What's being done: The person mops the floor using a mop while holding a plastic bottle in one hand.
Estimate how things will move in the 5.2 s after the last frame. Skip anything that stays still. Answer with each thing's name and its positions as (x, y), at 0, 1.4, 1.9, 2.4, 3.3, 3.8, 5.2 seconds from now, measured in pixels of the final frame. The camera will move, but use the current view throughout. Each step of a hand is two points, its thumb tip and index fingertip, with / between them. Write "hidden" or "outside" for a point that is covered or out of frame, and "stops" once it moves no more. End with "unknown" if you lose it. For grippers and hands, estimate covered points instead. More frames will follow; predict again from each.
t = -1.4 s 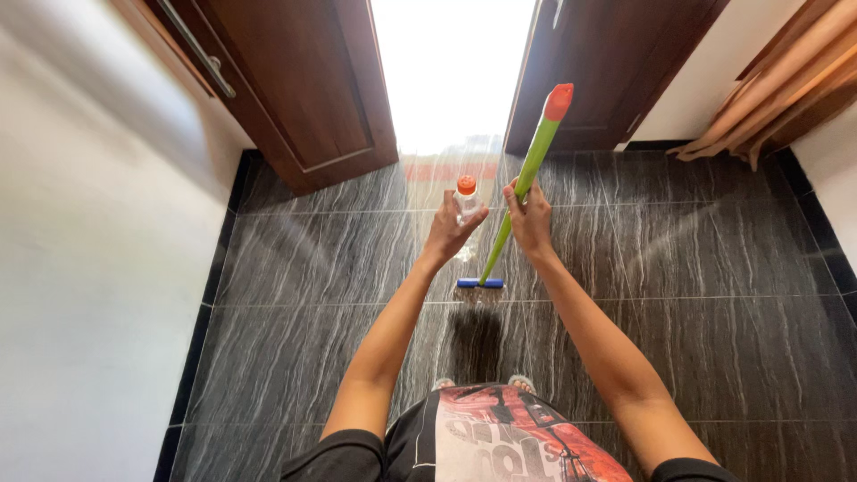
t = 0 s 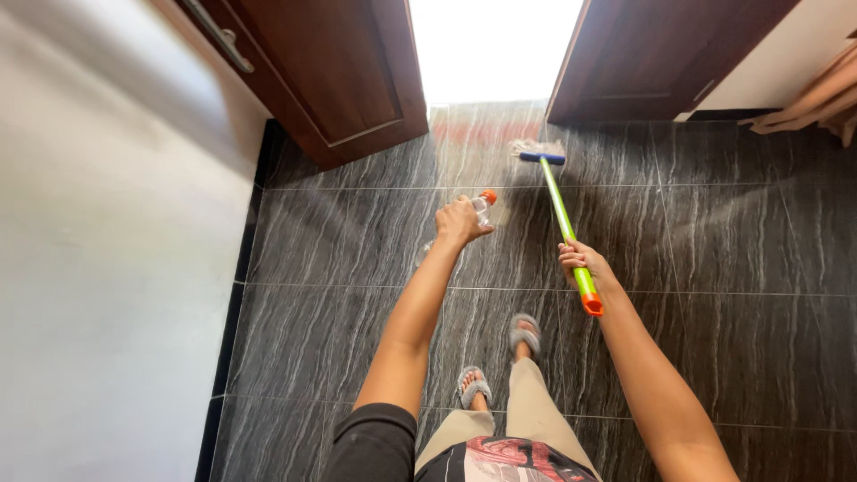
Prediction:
string mop with green handle: (558, 208) (538, 204) (474, 168) (481, 139) (456, 166) (486, 175) (397, 266)
clear plastic bottle with orange cap: (463, 221) (419, 226) (427, 182) (415, 168) (418, 165) (437, 178) (404, 275)
left hand: (493, 229)/(461, 204) (459, 209)/(429, 211) (455, 162)/(429, 171) (442, 152)/(417, 162) (444, 149)/(418, 159) (465, 160)/(434, 167) (427, 254)/(397, 263)
right hand: (567, 235)/(563, 243) (526, 223)/(530, 233) (520, 202)/(509, 208) (475, 183)/(471, 193) (458, 218)/(453, 227) (540, 205)/(527, 211) (433, 303)/(431, 313)

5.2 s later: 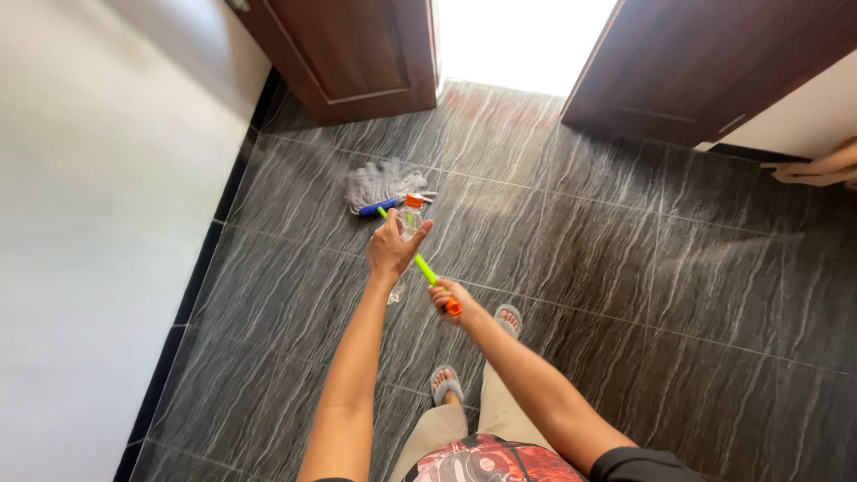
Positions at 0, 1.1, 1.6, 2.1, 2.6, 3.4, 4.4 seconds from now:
string mop with green handle: (399, 232) (602, 264) (378, 240) (432, 227) (627, 290) (502, 176) (700, 159)
clear plastic bottle with orange cap: (404, 244) (461, 272) (403, 251) (389, 256) (458, 266) (452, 195) (557, 164)
left hand: (431, 225)/(399, 230) (492, 261)/(459, 258) (433, 238)/(402, 234) (418, 243)/(386, 240) (491, 255)/(458, 246) (482, 188)/(451, 186) (592, 152)/(557, 151)
right hand: (430, 274)/(427, 283) (578, 298)/(583, 308) (414, 305)/(411, 312) (479, 245)/(485, 251) (602, 317)/(607, 328) (495, 234)/(500, 242) (725, 196)/(710, 199)

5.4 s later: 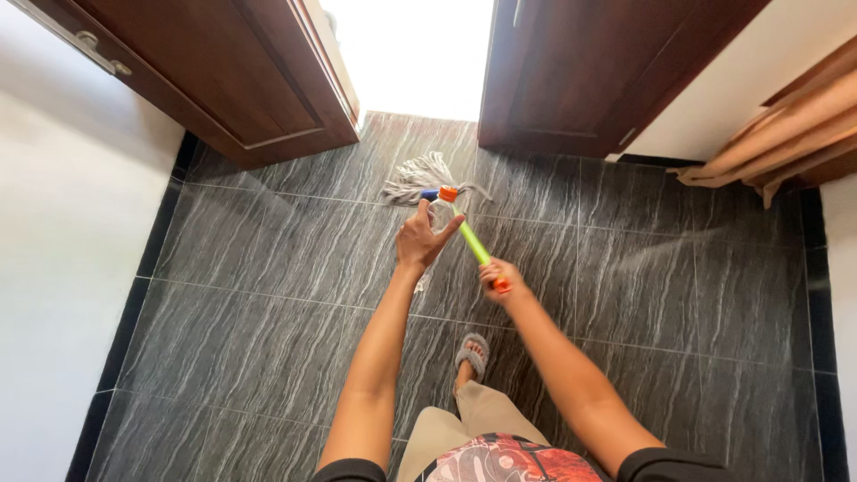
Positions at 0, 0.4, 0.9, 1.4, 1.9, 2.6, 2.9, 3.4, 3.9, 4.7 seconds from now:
string mop with green handle: (462, 226) (600, 249) (520, 310) (432, 308) (627, 299) (524, 335) (416, 344) (500, 305) (679, 370) (783, 375)
clear plastic bottle with orange cap: (434, 236) (427, 276) (407, 352) (397, 374) (482, 377) (472, 387) (390, 404) (405, 395) (513, 363) (580, 300)
left hand: (463, 219)/(431, 219) (456, 260)/(424, 255) (436, 337)/(404, 333) (428, 362)/(392, 352) (517, 363)/(479, 353) (504, 377)/(467, 367) (419, 385)/(385, 380) (431, 380)/(399, 375) (553, 361)/(513, 342) (633, 319)/(596, 288)
right hand: (485, 251)/(487, 259) (610, 291)/(602, 296) (504, 373)/(511, 384) (463, 321)/(464, 334) (678, 339)/(668, 339) (517, 392)/(527, 409) (432, 378)/(433, 388) (557, 320)/(566, 328) (742, 420)/(747, 420) (789, 417)/(764, 418)

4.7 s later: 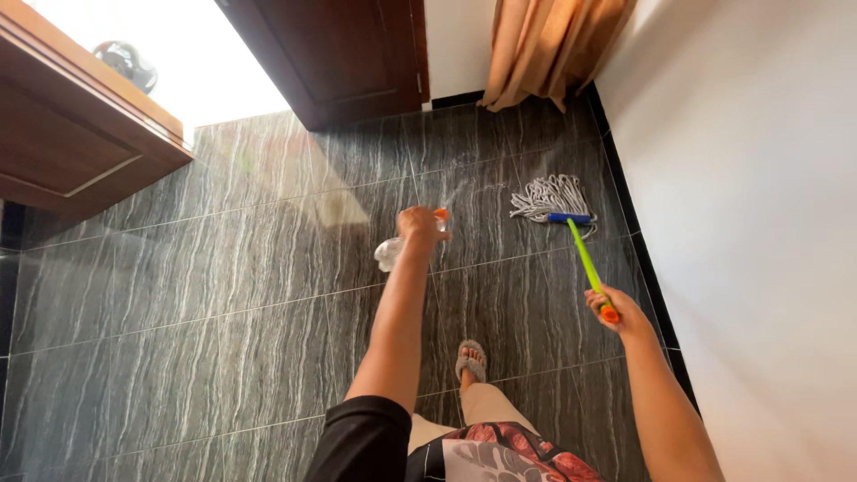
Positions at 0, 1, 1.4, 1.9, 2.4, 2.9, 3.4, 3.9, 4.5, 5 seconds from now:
string mop with green handle: (581, 248) (424, 189) (471, 120) (608, 91) (521, 113) (407, 138) (469, 136) (608, 166) (403, 200) (492, 155)
clear plastic bottle with orange cap: (411, 240) (407, 183) (430, 167) (485, 132) (460, 154) (423, 189) (444, 171) (451, 195) (388, 225) (428, 205)
left hand: (455, 241)/(424, 227) (429, 156)/(403, 168) (450, 140)/(426, 157) (508, 108)/(482, 123) (480, 129)/(456, 147) (437, 161)/(414, 182) (461, 145)/(438, 161) (471, 168)/(446, 184) (404, 196)/(381, 214) (448, 180)/(422, 191)
right hand: (595, 279)/(582, 288) (447, 222)/(447, 226) (499, 138)/(504, 144) (626, 107)/(613, 116) (512, 164)/(516, 173) (438, 167)/(439, 172) (524, 164)/(524, 169) (610, 203)/(603, 207) (420, 232)/(425, 236) (536, 164)/(538, 168)

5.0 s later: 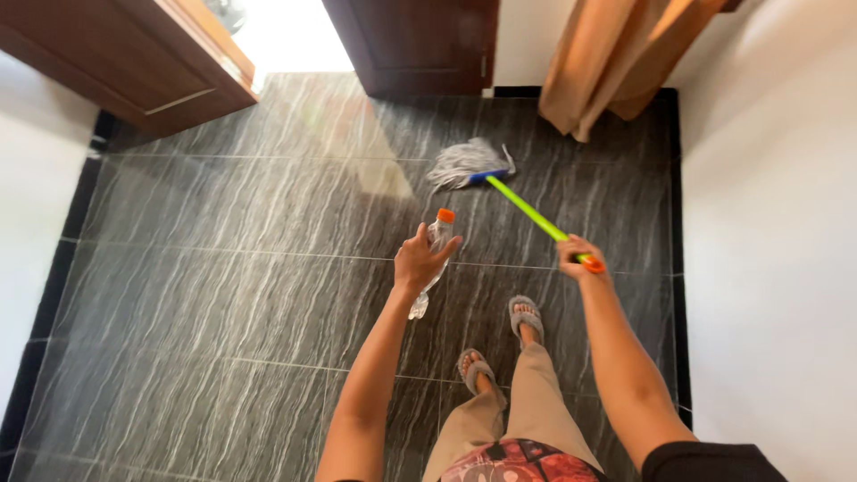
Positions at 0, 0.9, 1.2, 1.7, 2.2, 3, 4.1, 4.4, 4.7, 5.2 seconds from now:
string mop with green handle: (521, 205) (674, 164) (677, 149) (582, 159) (687, 150) (500, 254) (655, 287) (662, 236) (666, 190) (557, 226)
clear plastic bottle with orange cap: (433, 261) (630, 203) (612, 191) (578, 198) (602, 209) (518, 254) (583, 274) (579, 262) (571, 234) (549, 245)
left hand: (459, 241)/(432, 242) (673, 192)/(635, 186) (648, 177)/(612, 178) (612, 182)/(576, 187) (639, 194)/(600, 196) (552, 241)/(519, 238) (625, 269)/(589, 256) (619, 255)/(585, 247) (606, 223)/(572, 220) (580, 230)/(546, 229)
right hand: (567, 226)/(568, 231) (673, 209)/(662, 219) (671, 188)/(667, 201) (604, 193)/(597, 204) (727, 182)/(720, 189) (492, 295)/(493, 307) (653, 333)/(649, 344) (668, 280)/(660, 291) (678, 222)/(662, 230) (531, 281)/(529, 296)

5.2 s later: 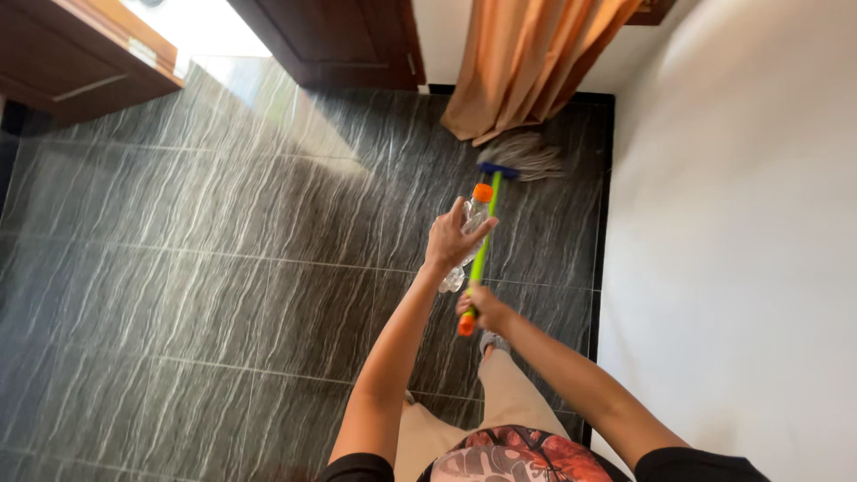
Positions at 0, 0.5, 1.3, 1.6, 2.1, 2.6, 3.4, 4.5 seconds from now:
string mop with green handle: (491, 217) (322, 249) (574, 298) (557, 302) (370, 297) (335, 273) (586, 326) (580, 239)
clear plastic bottle with orange cap: (467, 237) (326, 275) (437, 290) (413, 316) (292, 325) (258, 320) (412, 314) (469, 308)
left hand: (496, 222)/(466, 221) (351, 253)/(323, 253) (467, 284)/(441, 273) (443, 307)/(418, 296) (318, 308)/(294, 304) (286, 305)/(260, 300) (442, 306)/(415, 296) (498, 303)/(472, 292)
right hand: (466, 273)/(463, 288) (379, 279)/(372, 292) (608, 352)/(596, 348) (546, 351)/(544, 355) (359, 359)/(360, 372) (364, 292)/(369, 299) (568, 360)/(560, 360) (551, 264)/(550, 277)

